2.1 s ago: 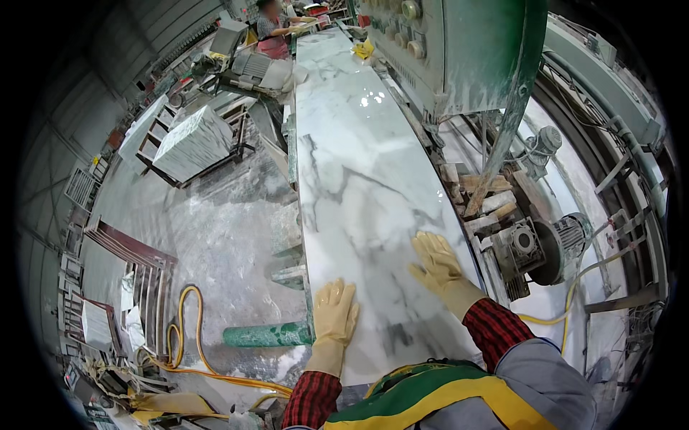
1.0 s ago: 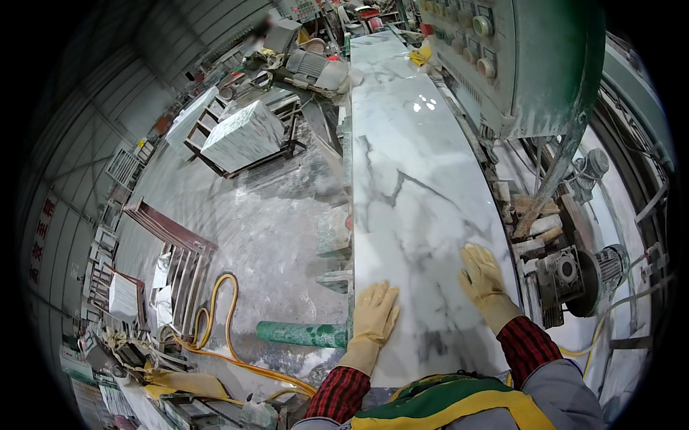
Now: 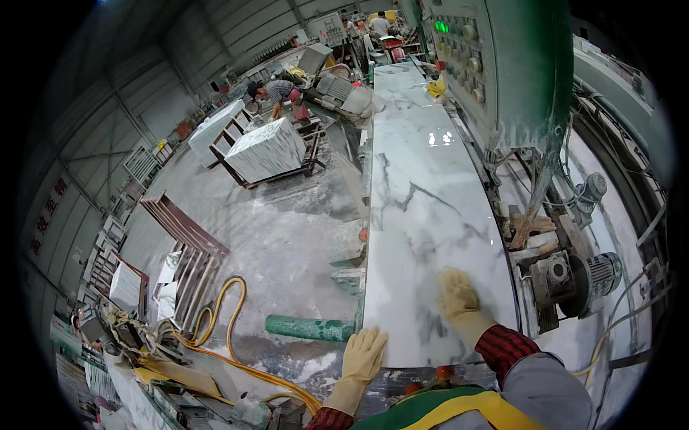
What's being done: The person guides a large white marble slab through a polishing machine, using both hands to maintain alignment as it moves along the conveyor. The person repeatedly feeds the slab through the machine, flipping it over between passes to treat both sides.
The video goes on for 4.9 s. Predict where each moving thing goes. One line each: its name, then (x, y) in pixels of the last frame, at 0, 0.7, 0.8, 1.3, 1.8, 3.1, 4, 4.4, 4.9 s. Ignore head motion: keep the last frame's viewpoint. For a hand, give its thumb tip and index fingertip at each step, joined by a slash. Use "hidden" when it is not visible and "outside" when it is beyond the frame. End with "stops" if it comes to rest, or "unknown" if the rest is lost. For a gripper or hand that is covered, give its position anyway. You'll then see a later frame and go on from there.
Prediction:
white marble slab with gray blotchy veins: (436, 274) (437, 277) (438, 277) (423, 279) (433, 274) (423, 274) stops
left hand: (383, 349)/(385, 334) (401, 335)/(405, 321) (404, 335)/(407, 320) (393, 346)/(398, 333) (296, 419)/(286, 410) unknown
right hand: (438, 294)/(440, 276) (428, 352)/(420, 338) (458, 346)/(454, 335) (498, 338)/(499, 326) (435, 319)/(429, 307) outside outside outside outside

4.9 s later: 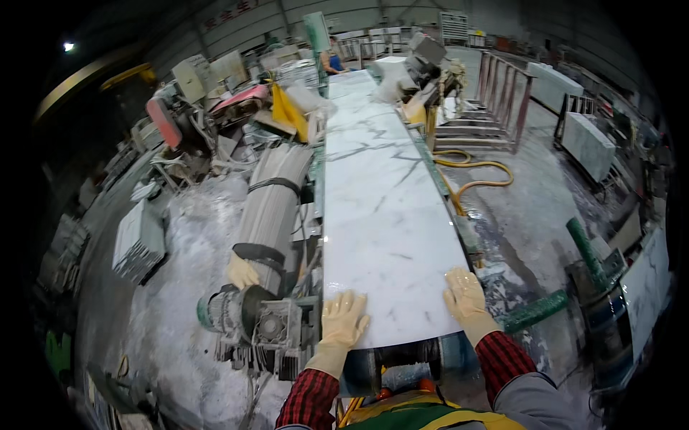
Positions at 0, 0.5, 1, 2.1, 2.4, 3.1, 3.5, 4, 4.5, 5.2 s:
white marble slab with faint specks: (393, 274) (392, 276) (393, 280) (395, 284) (396, 286) (393, 289) (395, 291) (394, 294) (395, 296) (395, 301)
left hand: (366, 316)/(362, 296) (366, 312)/(363, 294) (359, 315)/(359, 297) (358, 320)/(358, 303) (360, 321)/(359, 304) (360, 325)/(360, 309) (360, 327)/(360, 312) (359, 331)/(359, 314) (359, 334)/(359, 318) (358, 338)/(357, 323)

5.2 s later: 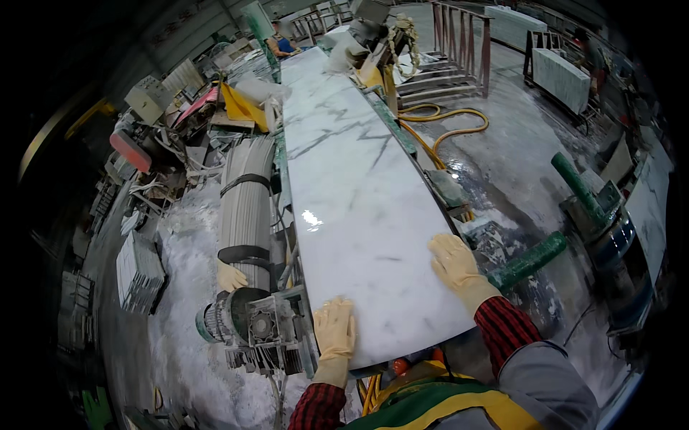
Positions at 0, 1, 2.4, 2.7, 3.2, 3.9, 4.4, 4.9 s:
white marble slab with faint specks: (377, 274) (390, 269) (389, 288) (387, 290) (392, 298) (398, 304) (398, 306) (401, 295)
left hand: (351, 319)/(347, 303) (346, 317)/(344, 302) (354, 331)/(350, 314) (355, 333)/(350, 316) (362, 365)/(358, 347) (349, 384)/(350, 370) (346, 319)/(350, 301) (350, 235)/(337, 233)
right hand: (435, 261)/(433, 247) (458, 318)/(460, 299) (471, 336)/(471, 322) (472, 339)/(472, 325) (478, 341)/(474, 329) (490, 360)/(488, 346) (435, 362)/(441, 375) (431, 364)/(429, 364)

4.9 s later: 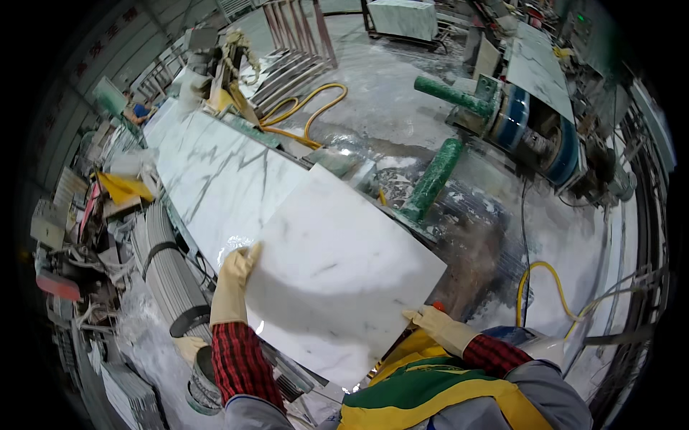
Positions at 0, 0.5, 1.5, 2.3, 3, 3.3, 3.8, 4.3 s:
white marble slab with faint specks: (334, 274) (361, 268) (523, 191) (529, 153) (532, 137) stops
left hand: (257, 248)/(247, 254) (263, 281)/(252, 290) (459, 165)/(450, 175) (484, 125)/(477, 134) (490, 112)/(482, 121) (492, 111)/(483, 119) (493, 111)/(485, 116) (491, 116)/(492, 105)
right hand: (406, 316)/(405, 317) (438, 305)/(430, 299) (565, 193)/(562, 196) (571, 177)/(565, 183) (564, 190)/(562, 206) (563, 194)/(563, 212) (565, 182)/(562, 197) (564, 177)/(562, 194)

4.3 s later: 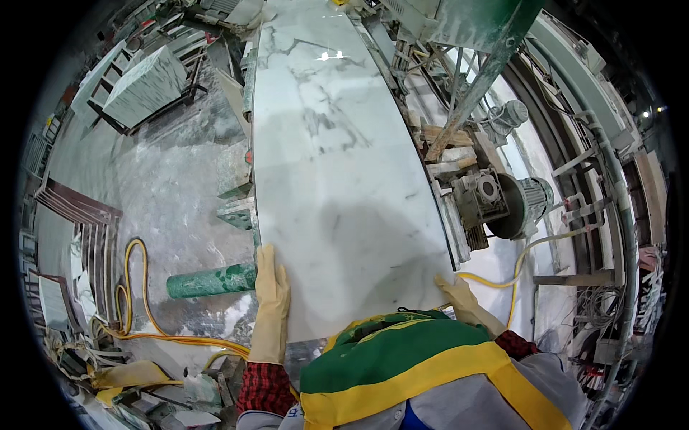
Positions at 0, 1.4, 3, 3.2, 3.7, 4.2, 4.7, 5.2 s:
white marble slab with faint specks: (350, 236) (326, 188) (419, 233) (422, 231) (430, 269) (416, 313) (378, 272) (366, 247)
left hand: (278, 268)/(268, 246) (317, 233)/(309, 208) (286, 301)/(279, 285) (283, 297)/(279, 280) (288, 294)/(283, 280) (351, 284)/(354, 267) (264, 292)/(260, 277) (313, 253)/(310, 240)
right hand: (433, 278)/(439, 280) (381, 209)/(387, 181) (345, 270)/(328, 258) (313, 304)/(300, 293) (362, 287)/(352, 277) (430, 266)/(424, 255) (378, 269)/(367, 250) (371, 274)/(360, 251)

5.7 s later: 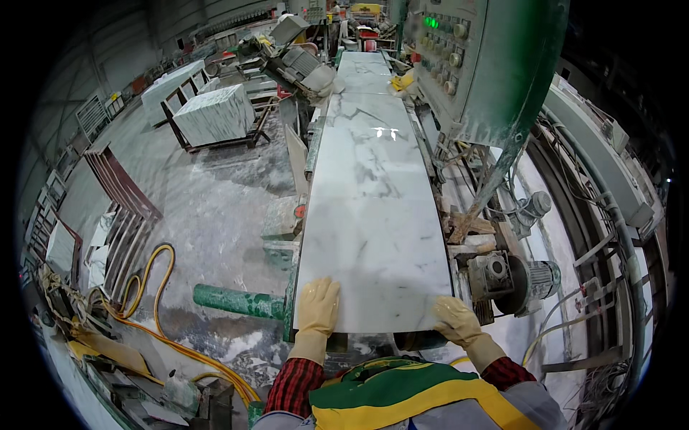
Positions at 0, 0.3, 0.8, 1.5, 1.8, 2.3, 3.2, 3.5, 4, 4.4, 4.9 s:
white marble slab with faint specks: (374, 260) (373, 257) (370, 247) (352, 246) (348, 261) (370, 242) (363, 252) stops
left hand: (337, 297)/(337, 285) (337, 295)/(338, 283) (338, 294)/(337, 281) (341, 288)/(341, 277) (317, 310)/(314, 299) outside unknown
right hand: (434, 327)/(434, 310) (451, 320)/(452, 306) (415, 302)/(414, 286) (420, 299)/(419, 282) (420, 291)/(419, 273) (418, 265)/(418, 250) outside outside outside outside outside

